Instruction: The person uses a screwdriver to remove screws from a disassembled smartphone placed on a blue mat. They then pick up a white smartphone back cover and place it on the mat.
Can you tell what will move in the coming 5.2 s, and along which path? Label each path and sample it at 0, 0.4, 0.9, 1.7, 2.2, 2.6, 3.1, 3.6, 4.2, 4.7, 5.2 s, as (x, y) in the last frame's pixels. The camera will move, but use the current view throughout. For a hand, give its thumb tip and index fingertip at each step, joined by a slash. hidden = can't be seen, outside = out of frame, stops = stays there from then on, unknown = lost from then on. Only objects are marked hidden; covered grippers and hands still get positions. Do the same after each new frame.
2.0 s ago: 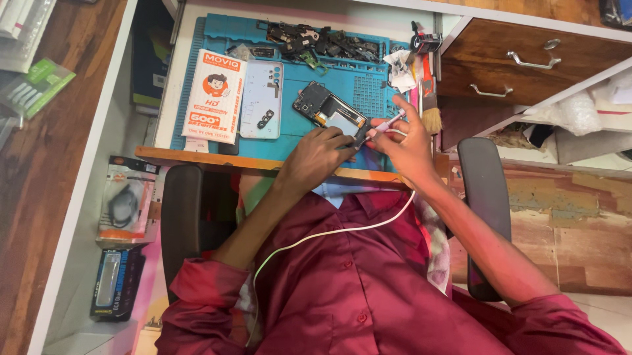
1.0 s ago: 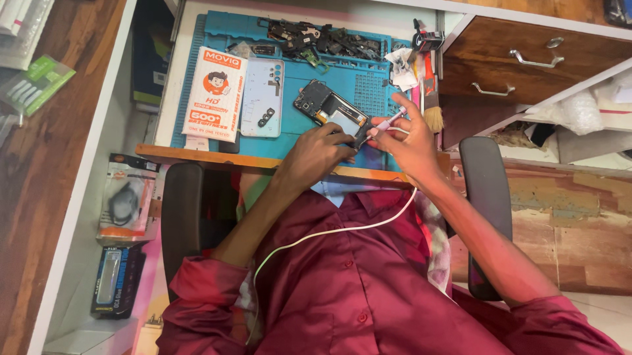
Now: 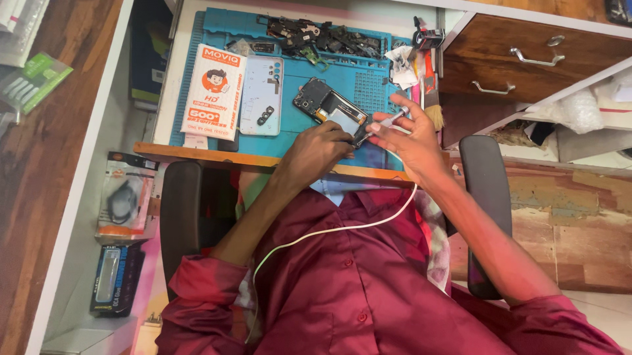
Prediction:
small silver screwdriver: (389, 121) (386, 124) (386, 124) (386, 124) (386, 125) (386, 123) (385, 124) (382, 124) (363, 130) (377, 130) (377, 133)
left hand: (349, 156)/(351, 150) (349, 156)/(350, 151) (350, 155)/(351, 150) (352, 156)/(351, 151) (351, 157)/(352, 150) (348, 157)/(353, 149) (347, 157)/(351, 150) (346, 157)/(353, 149) (347, 156)/(352, 149) (347, 152)/(349, 149) (341, 139)/(341, 132)
right hand: (380, 128)/(393, 98) (377, 133)/(393, 97) (377, 132)/(395, 95) (374, 135)/(395, 94) (373, 136)/(393, 94) (373, 135)/(393, 93) (373, 135)/(393, 93) (371, 138)/(387, 91) (381, 136)/(356, 117) (374, 142)/(352, 127) (367, 147)/(351, 123)

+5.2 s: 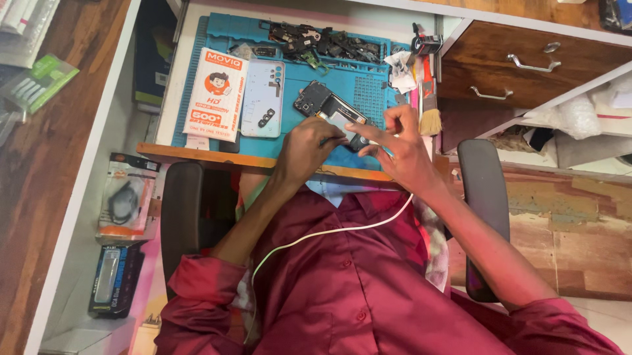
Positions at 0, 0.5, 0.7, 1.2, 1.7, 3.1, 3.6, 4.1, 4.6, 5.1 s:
small silver screwdriver: (377, 136) (376, 138) hidden hidden hidden (369, 124) (380, 124) stops
left hand: (342, 141)/(342, 134) (334, 135)/(340, 132) (337, 135)/(341, 131) (342, 142)/(341, 135) (336, 136)/(340, 134) (344, 147)/(347, 142) stops
right hand: (367, 150)/(352, 126) (374, 139)/(356, 116) (381, 142)/(358, 116) (365, 145)/(356, 114) (374, 140)/(352, 117) (363, 133)/(384, 86) (370, 131)/(392, 93) (372, 129)/(393, 93) (367, 125)/(387, 91) (363, 126)/(384, 90)

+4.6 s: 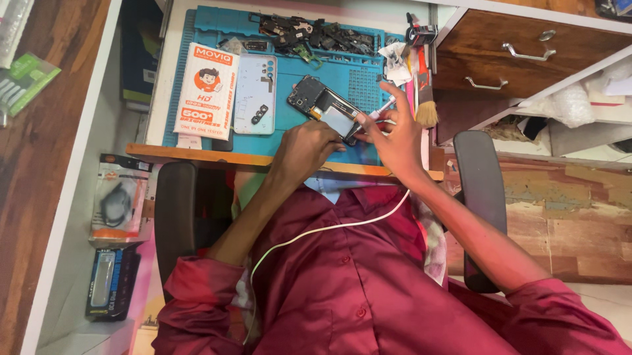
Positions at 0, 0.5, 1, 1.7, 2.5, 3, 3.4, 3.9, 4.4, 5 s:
small silver screwdriver: (376, 113) (374, 114) (375, 114) (363, 118) hidden hidden hidden hidden hidden hidden
right hand: (360, 119)/(381, 84) (357, 120)/(377, 83) (357, 119)/(378, 83) (352, 127)/(361, 89) (369, 132)/(344, 105) (361, 136)/(339, 109) (366, 130)/(336, 103) (355, 135)/(347, 103) (360, 128)/(343, 100) (360, 132)/(339, 109)

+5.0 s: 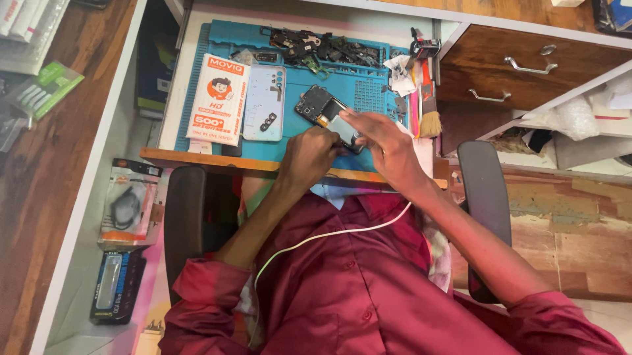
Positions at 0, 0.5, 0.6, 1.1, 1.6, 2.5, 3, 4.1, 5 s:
small silver screwdriver: hidden hidden hidden hidden (366, 126) (365, 129) (370, 126) (376, 120) (378, 118)
left hand: (344, 149)/(335, 146) (331, 143)/(339, 141) (343, 152)/(339, 148) (344, 152)/(339, 146) (343, 151)/(342, 146) (343, 150)/(344, 142) (351, 158)/(343, 120) (347, 154)/(344, 140) (347, 154)/(349, 143)
right hand: (366, 138)/(348, 116) (367, 140)/(349, 110) (357, 145)/(349, 112) (359, 138)/(347, 109) (357, 133)/(377, 90) (353, 138)/(374, 95) (356, 135)/(380, 91) (366, 125)/(384, 84) (377, 121)/(390, 81)

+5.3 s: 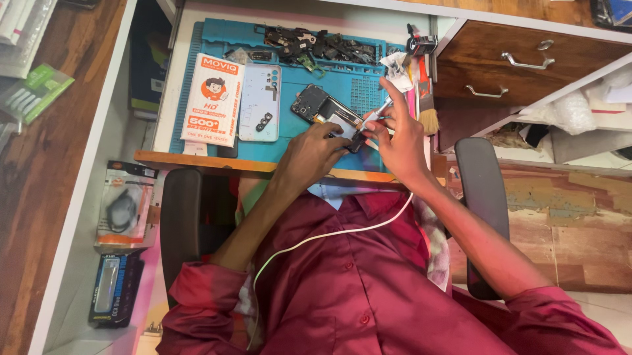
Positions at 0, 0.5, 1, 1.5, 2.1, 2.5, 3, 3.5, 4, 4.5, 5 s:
small silver screwdriver: (375, 116) (375, 117) (374, 116) (377, 116) (368, 121) (367, 120) (365, 119) (363, 120) (365, 119) (367, 120) (370, 119)
disassembled black smartphone: (329, 117) (328, 117) (329, 117) (329, 116) (331, 117) (331, 117) (333, 118) (330, 118) (327, 121) (335, 125) (346, 131)
left hand: (345, 153)/(347, 143) (345, 152)/(344, 137) (346, 156)/(355, 142) (344, 153)/(356, 142) (346, 153)/(353, 145) (346, 151)/(349, 143) (345, 152)/(345, 141) (344, 152)/(345, 141) (346, 152)/(345, 141) (341, 143)/(339, 126) (319, 132)/(312, 110)
right hand: (370, 118)/(383, 79) (375, 120)/(385, 79) (370, 119)/(385, 80) (375, 121)/(388, 80) (378, 126)/(359, 97) (376, 128)/(361, 95) (361, 129)/(358, 94) (356, 129)/(352, 96) (359, 125)/(356, 90) (359, 136)/(364, 94) (378, 124)/(362, 94)

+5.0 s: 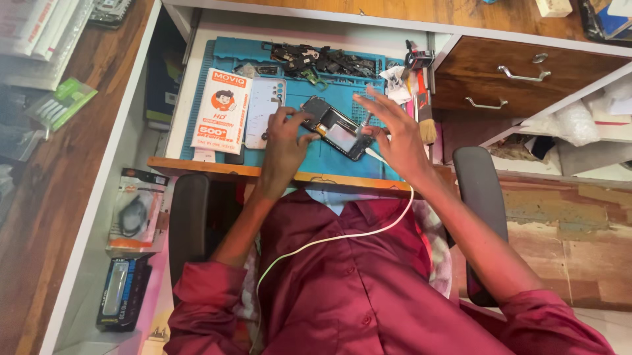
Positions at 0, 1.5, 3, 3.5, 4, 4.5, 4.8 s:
small silver screwdriver: (365, 122) (373, 129) (361, 96) stops
disassembled black smartphone: (336, 128) (336, 133) (270, 106) stops
white smartphone back cover: (264, 108) (264, 108) (264, 108) (279, 103) (271, 104) (294, 133) (276, 88)
white and orange MOVIQ box: (222, 110) (222, 110) (211, 101) (210, 100) (218, 105) stops
black camera lens cover: (265, 135) (265, 135) (265, 135) (284, 126) (293, 132) (289, 137) (287, 140)
left hand: (318, 136)/(311, 115) (312, 125)/(322, 120) (243, 116)/(237, 100) (241, 109)/(228, 92) (261, 100)/(244, 93) (270, 141)/(271, 127) (274, 105)/(271, 99)
right hand: (374, 127)/(357, 98) (361, 139)/(359, 106) (300, 111)/(311, 112) (303, 124)/(309, 117) (305, 137)/(306, 124) (312, 134)/(305, 123) (304, 131)/(308, 114)

